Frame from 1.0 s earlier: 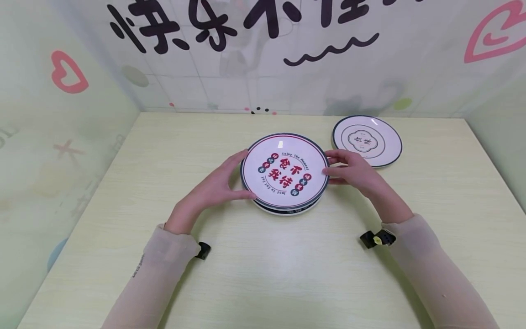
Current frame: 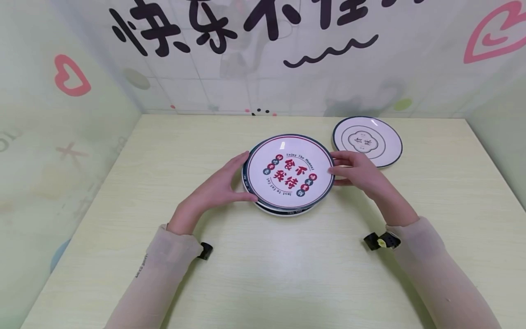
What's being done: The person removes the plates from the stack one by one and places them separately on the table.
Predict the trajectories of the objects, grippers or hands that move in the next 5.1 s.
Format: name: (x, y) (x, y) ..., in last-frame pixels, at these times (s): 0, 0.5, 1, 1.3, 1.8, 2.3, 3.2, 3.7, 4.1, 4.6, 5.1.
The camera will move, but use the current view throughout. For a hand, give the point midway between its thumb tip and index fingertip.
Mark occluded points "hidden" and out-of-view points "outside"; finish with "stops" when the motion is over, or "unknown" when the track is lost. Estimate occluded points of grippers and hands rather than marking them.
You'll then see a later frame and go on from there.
white plate with red Chinese characters: (291, 171) (292, 171) (296, 170) (297, 170) (299, 171) (303, 170) (311, 166) (322, 161) (335, 155) (351, 148) (366, 142)
right hand: (320, 163) (322, 162) (325, 161) (326, 161) (329, 161) (333, 158) (343, 153) (355, 151) (369, 147) (385, 144) (402, 142)

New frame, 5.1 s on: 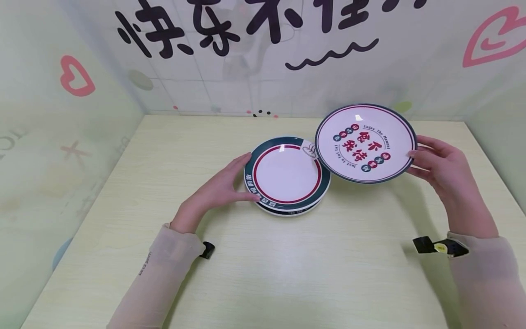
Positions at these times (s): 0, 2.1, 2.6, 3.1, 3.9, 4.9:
white plate with red Chinese characters: (366, 143) hidden hidden (451, 140) (448, 146) hidden

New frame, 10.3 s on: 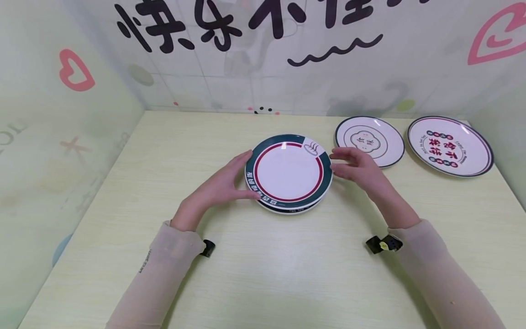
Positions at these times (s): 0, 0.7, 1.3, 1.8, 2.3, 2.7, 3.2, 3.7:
green-rimmed plate with red ring: (288, 172) (288, 172) (289, 172) (293, 171) (307, 169) (325, 166) (349, 166) (370, 169)
right hand: (324, 159) (320, 161) (318, 163) (324, 161) (338, 157) (357, 157) (382, 160) (404, 167)

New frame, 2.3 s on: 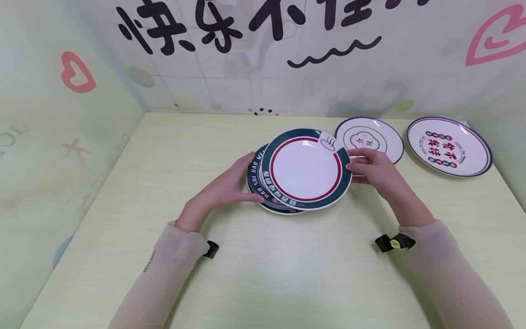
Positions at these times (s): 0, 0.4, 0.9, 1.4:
green-rimmed plate with red ring: (307, 169) (325, 167) (349, 166) (370, 170)
right hand: (338, 157) (357, 157) (381, 160) (404, 167)

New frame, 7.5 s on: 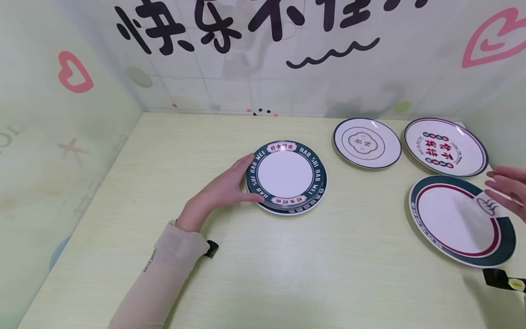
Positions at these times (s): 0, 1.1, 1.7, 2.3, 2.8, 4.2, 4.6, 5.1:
small green-rimmed HAO SHI HAO WEI plate: (285, 175) (285, 175) (284, 176) (290, 175) (314, 170) (368, 199) (377, 201) (376, 201)

